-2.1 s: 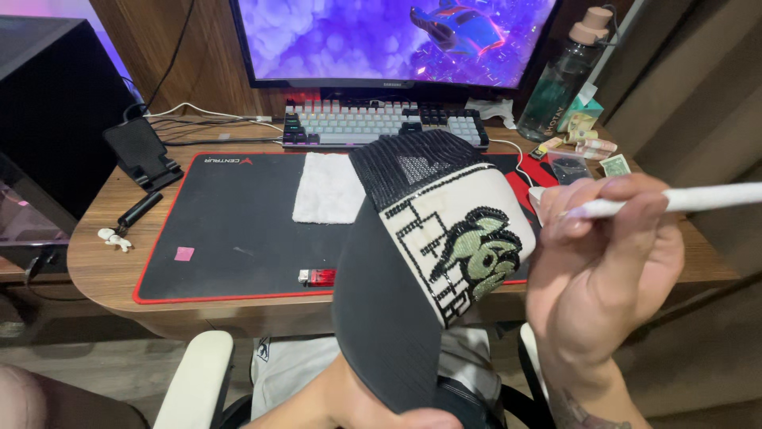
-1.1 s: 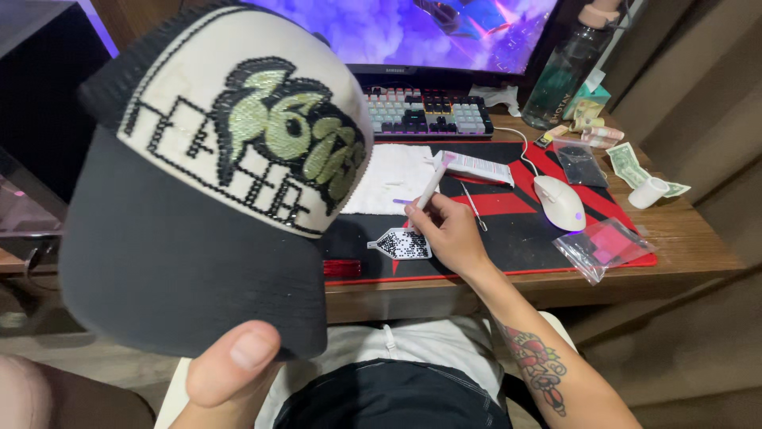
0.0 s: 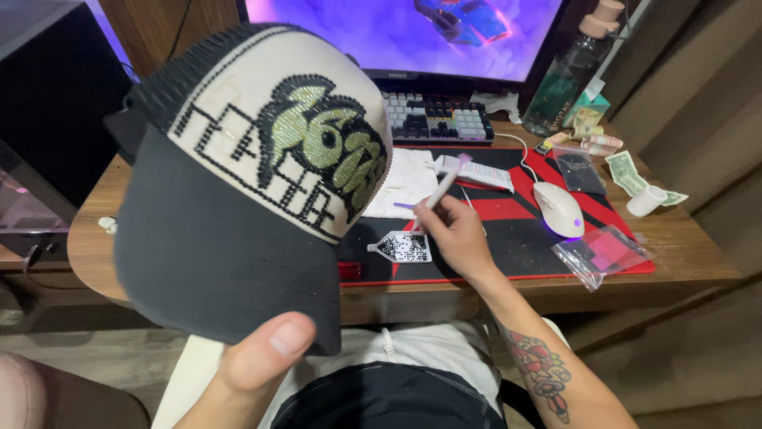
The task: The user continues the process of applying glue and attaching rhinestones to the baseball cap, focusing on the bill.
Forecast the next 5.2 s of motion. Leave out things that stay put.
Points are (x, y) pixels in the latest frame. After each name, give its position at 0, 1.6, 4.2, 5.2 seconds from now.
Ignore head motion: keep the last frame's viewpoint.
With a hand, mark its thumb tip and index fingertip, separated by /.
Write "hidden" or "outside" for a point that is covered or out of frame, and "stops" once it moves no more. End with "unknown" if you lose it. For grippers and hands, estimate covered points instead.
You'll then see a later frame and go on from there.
black and white rhinestone baseball cap: (252, 188) hidden (432, 252) (364, 206)
white rhinestone picker pen with pink end: (441, 191) (639, 309) (672, 272) (575, 166)
right hand: (420, 209)/(419, 213) (545, 293)/(534, 270) (596, 272)/(571, 253) (536, 161)/(524, 163)

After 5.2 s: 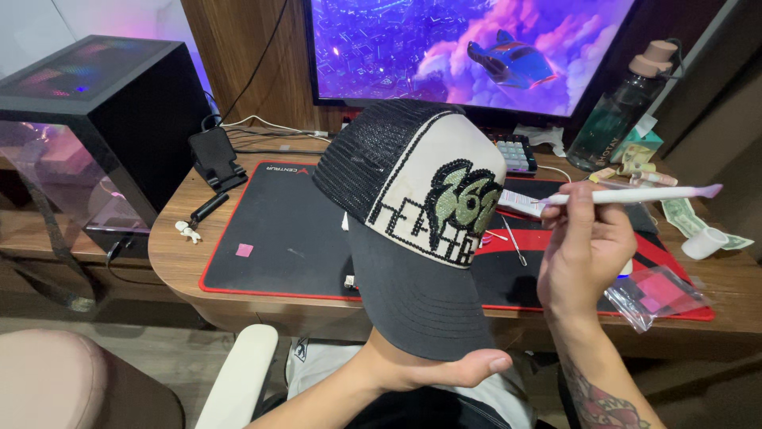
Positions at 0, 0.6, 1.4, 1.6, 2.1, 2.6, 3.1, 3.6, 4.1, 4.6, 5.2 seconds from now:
black and white rhinestone baseball cap: (414, 220) (339, 182) (348, 185) (351, 185) (355, 187) (359, 188) (401, 203) (481, 255) (475, 256) stops
white rhinestone picker pen with pink end: (625, 195) (483, 220) (479, 224) (478, 223) (477, 223) (478, 222) (624, 189) (652, 276) (648, 284) (645, 289) (644, 293)
left hand: (498, 360)/(470, 324) (411, 289)/(386, 235) (423, 290)/(407, 241) (425, 292)/(410, 244) (428, 295)/(415, 246) (429, 296)/(416, 241) (469, 301)/(444, 242) (561, 404)/(522, 256) (566, 409)/(524, 257) (565, 412)/(522, 258) (564, 416)/(521, 259)
right hand: (584, 188)/(571, 191) (458, 237)/(458, 244) (455, 241)/(456, 252) (455, 241)/(457, 252) (458, 240)/(462, 253) (457, 240)/(463, 254) (569, 193)/(564, 196) (555, 261)/(550, 254) (550, 264)/(549, 257) (546, 266)/(545, 259) (545, 268)/(547, 262)

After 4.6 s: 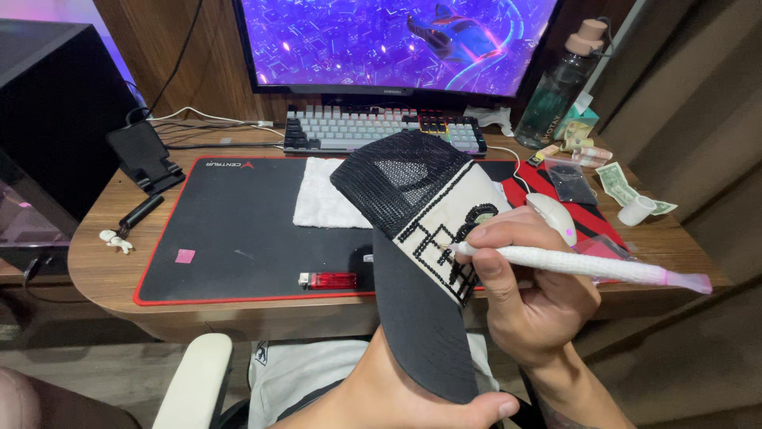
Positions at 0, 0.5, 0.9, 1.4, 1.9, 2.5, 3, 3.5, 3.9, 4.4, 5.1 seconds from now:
black and white rhinestone baseball cap: (416, 247) (415, 248) (415, 248) (415, 248) (414, 248) (414, 248) (415, 249) (416, 249) (416, 250) (415, 234) (340, 193)
white rhinestone picker pen with pink end: (579, 265) (578, 269) (581, 270) (579, 273) (584, 275) (576, 274) (574, 273) (574, 274) (574, 274) (629, 235) (507, 182)
left hand: (509, 397)/(463, 243) (507, 401)/(462, 243) (507, 400)/(464, 244) (507, 402)/(464, 244) (506, 402)/(466, 244) (504, 402)/(461, 244) (507, 401)/(461, 244) (508, 400)/(462, 243) (507, 402)/(461, 243) (490, 379)/(462, 296) (427, 288)/(398, 246)
right hand: (486, 249)/(486, 242) (485, 252)/(488, 244) (489, 254)/(489, 245) (487, 257)/(486, 245) (490, 261)/(489, 249) (483, 258)/(481, 248) (481, 254)/(479, 249) (482, 255)/(480, 249) (480, 256)/(478, 248) (553, 230)/(537, 226) (482, 181)/(474, 183)

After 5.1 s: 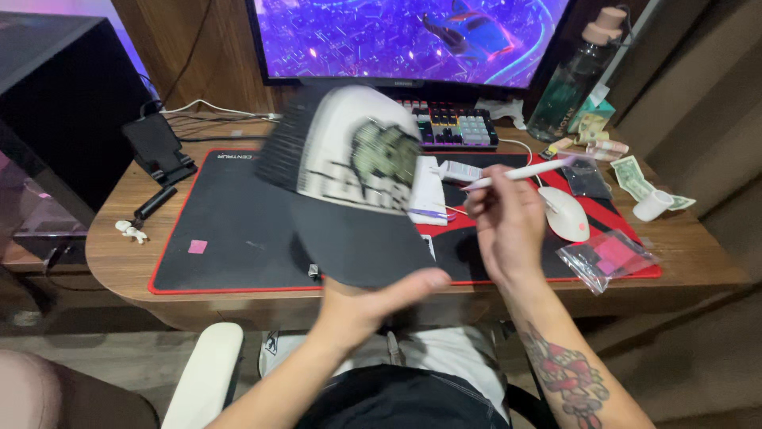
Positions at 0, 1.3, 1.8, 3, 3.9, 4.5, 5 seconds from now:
black and white rhinestone baseball cap: (349, 185) (318, 163) (319, 162) (434, 244) stops
white rhinestone picker pen with pink end: (519, 174) (439, 207) (445, 202) (605, 265) (601, 273) stops
left hand: (437, 281)/(407, 238) (409, 261)/(384, 207) (411, 260)/(385, 211) (518, 407)/(489, 229) stops
right hand: (493, 172)/(485, 175) (416, 221)/(416, 222) (419, 216)/(419, 217) (511, 247)/(513, 239) (507, 254)/(505, 243) stops

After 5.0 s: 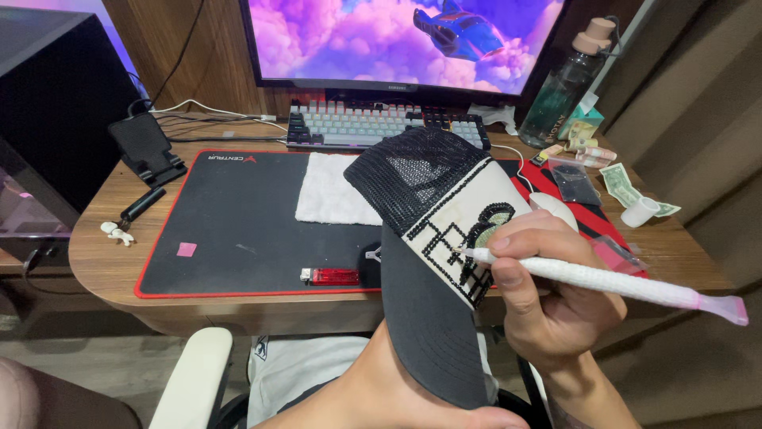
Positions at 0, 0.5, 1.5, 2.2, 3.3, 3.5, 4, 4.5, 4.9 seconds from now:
black and white rhinestone baseball cap: (430, 247) (429, 247) (429, 250) (430, 250) (433, 244) (409, 228) (362, 217) (392, 231) (396, 238)
white rhinestone picker pen with pink end: (598, 280) (595, 277) (598, 284) (598, 284) (647, 252) (641, 236) (583, 226) (534, 275) (540, 292)
left hand: (511, 416)/(481, 236) (509, 416)/(474, 234) (507, 421)/(469, 235) (508, 420)/(470, 237) (509, 408)/(472, 245) (505, 392)/(471, 361) (481, 343)/(443, 307) (496, 381)/(466, 260) (504, 401)/(484, 267)
right hand: (506, 261)/(503, 250) (505, 258)/(505, 249) (504, 263)/(503, 255) (504, 262)/(502, 254) (587, 241)/(575, 241) (585, 228)/(573, 229) (523, 219)/(518, 212) (462, 259)/(458, 246) (465, 273)/(464, 258)

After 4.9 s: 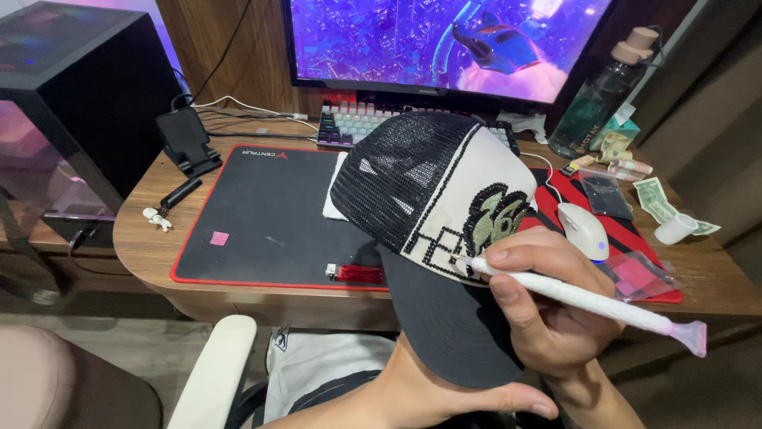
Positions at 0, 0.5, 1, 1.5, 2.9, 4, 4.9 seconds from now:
black and white rhinestone baseball cap: (432, 236) (433, 237) (434, 236) (434, 235) (403, 194) (398, 184) (409, 190)
white rhinestone picker pen with pink end: (577, 298) (579, 299) (577, 299) (582, 293) (551, 233) (561, 229) (563, 232)
left hand: (538, 403)/(520, 270) (540, 404)/(525, 272) (539, 406)/(525, 271) (539, 404)/(521, 270) (481, 298)/(454, 248) (467, 287)/(446, 233) (478, 295)/(455, 241)
right hand: (501, 275)/(500, 260) (502, 273)/(499, 260) (500, 271)/(498, 258) (507, 266)/(504, 256) (505, 217)/(505, 194) (525, 208)/(525, 185) (525, 204)/(526, 186)

